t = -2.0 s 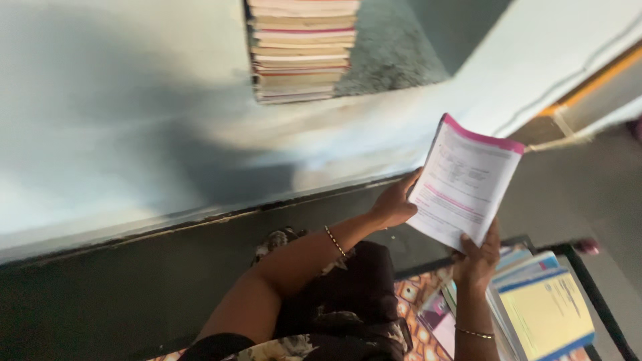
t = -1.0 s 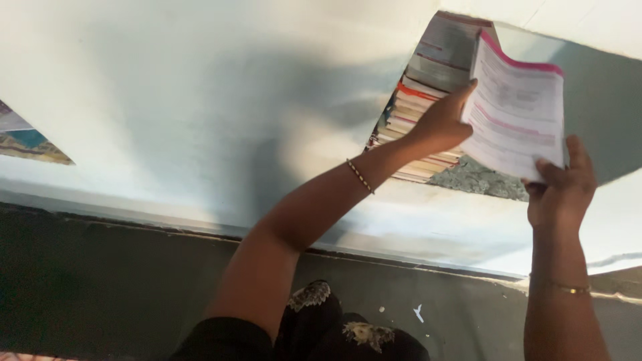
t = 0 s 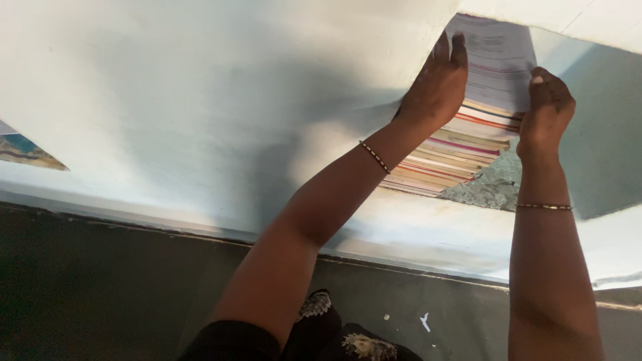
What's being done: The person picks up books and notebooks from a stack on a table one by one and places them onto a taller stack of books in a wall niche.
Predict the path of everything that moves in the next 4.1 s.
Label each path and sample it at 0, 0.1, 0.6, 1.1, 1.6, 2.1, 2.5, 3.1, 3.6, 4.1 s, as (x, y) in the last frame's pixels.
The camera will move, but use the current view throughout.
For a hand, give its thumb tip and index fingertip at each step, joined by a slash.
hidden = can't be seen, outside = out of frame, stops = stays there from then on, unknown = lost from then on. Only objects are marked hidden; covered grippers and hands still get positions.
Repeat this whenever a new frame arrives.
white booklet with pink top edge: (494, 60) (492, 60) (488, 55) (487, 57) (476, 59) (476, 59) (476, 59) hidden hidden hidden
left hand: (450, 70)/(454, 35) (451, 70)/(453, 43) (454, 74)/(450, 72) (451, 93)/(465, 62) (430, 176)/(425, 131) (438, 241)/(434, 199) (457, 310)/(465, 269) outside/(488, 334) outside outside
right hand: (537, 80)/(532, 72) (535, 81)/(529, 75) (532, 77)/(526, 71) (539, 86)/(533, 80) (492, 158)/(523, 138) (483, 227)/(499, 211) (504, 307)/(520, 293) outside outside outside

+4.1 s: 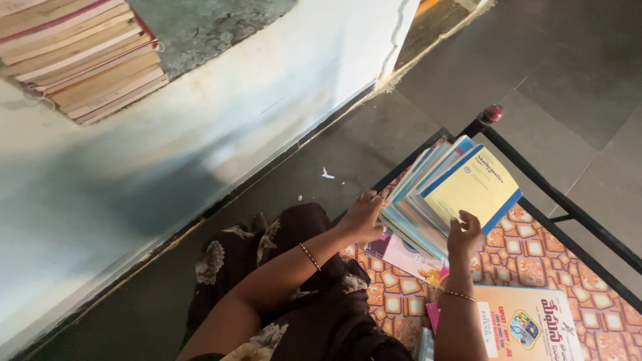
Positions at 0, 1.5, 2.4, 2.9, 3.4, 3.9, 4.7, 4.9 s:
yellow and blue Mathematics textbook: (472, 192) (472, 193) (458, 217) (457, 224) (454, 222) (449, 221) (438, 232) (436, 231)
left hand: (382, 227)/(385, 202) (428, 218)/(427, 192) (411, 242)/(404, 214) (416, 249)/(408, 221) (406, 241)/(400, 219) (407, 233)/(392, 213) (403, 238)/(400, 229) (401, 239)/(399, 232)
right hand: (454, 219)/(461, 213) (455, 225)/(479, 220) (442, 247)/(472, 240) (453, 261)/(481, 257) (453, 258)/(474, 248) (444, 263)/(471, 253) (440, 279)/(457, 262) (440, 279)/(461, 261)

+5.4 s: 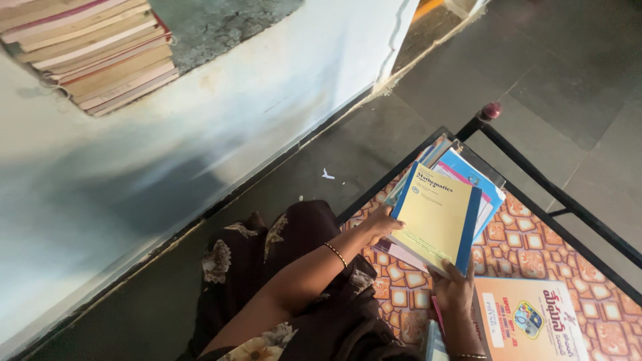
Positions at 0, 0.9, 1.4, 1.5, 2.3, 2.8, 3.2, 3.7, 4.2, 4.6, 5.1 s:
yellow and blue Mathematics textbook: (435, 219) (357, 123) (264, 51) (240, 33) outside outside outside outside outside outside outside
left hand: (404, 225)/(401, 216) (343, 151)/(343, 133) (270, 103)/(262, 77) (252, 91)/(241, 62) outside outside outside outside outside outside outside
right hand: (445, 264)/(461, 244) (388, 185)/(395, 151) (333, 117)/(331, 85) (316, 99)/(311, 72) outside outside outside outside outside outside outside

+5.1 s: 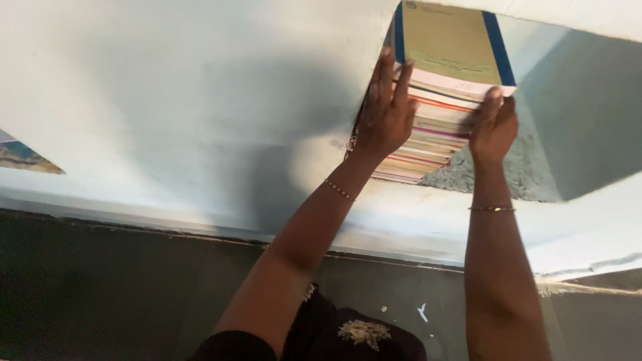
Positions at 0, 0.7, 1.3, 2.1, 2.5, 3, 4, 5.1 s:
yellow and blue Mathematics textbook: (451, 45) (431, 49) stops
left hand: (416, 99)/(406, 61) (414, 251)/(396, 202) outside/(454, 312) outside outside outside outside outside
right hand: (497, 92)/(490, 99) (434, 249)/(451, 235) outside outside outside outside outside outside

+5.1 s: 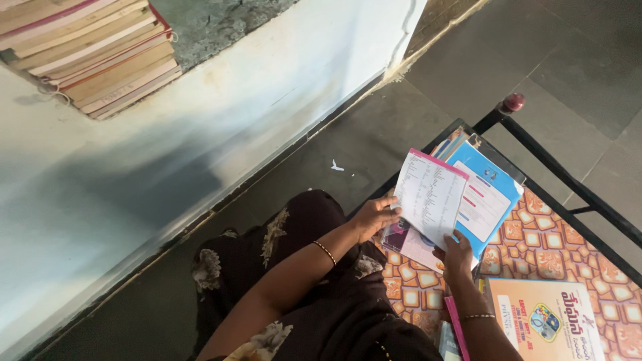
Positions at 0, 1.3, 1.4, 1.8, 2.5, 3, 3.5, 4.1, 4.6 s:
pink-edged sheet with word columns: (429, 198) (305, 50) (282, 30) outside outside outside outside outside outside
left hand: (399, 210)/(395, 200) (291, 117)/(287, 95) (274, 110)/(267, 86) (186, 64)/(160, 29) outside outside outside outside outside
right hand: (446, 235)/(450, 230) (364, 120)/(376, 88) (353, 105)/(361, 70) (282, 39)/(271, 2) outside outside outside outside outside

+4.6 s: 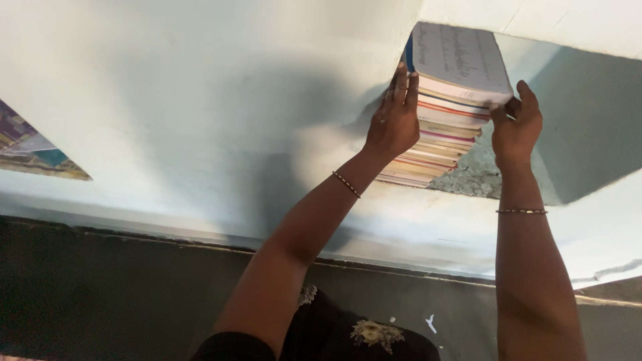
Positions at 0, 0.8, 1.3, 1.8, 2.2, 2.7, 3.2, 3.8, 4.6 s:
left hand: (409, 111)/(410, 75) (430, 155)/(439, 117) (457, 203)/(474, 170) (471, 326)/(489, 293) outside/(455, 359) outside outside outside outside
right hand: (495, 106)/(520, 85) (504, 153)/(521, 135) (537, 219)/(551, 204) (536, 314)/(544, 303) outside outside outside outside outside

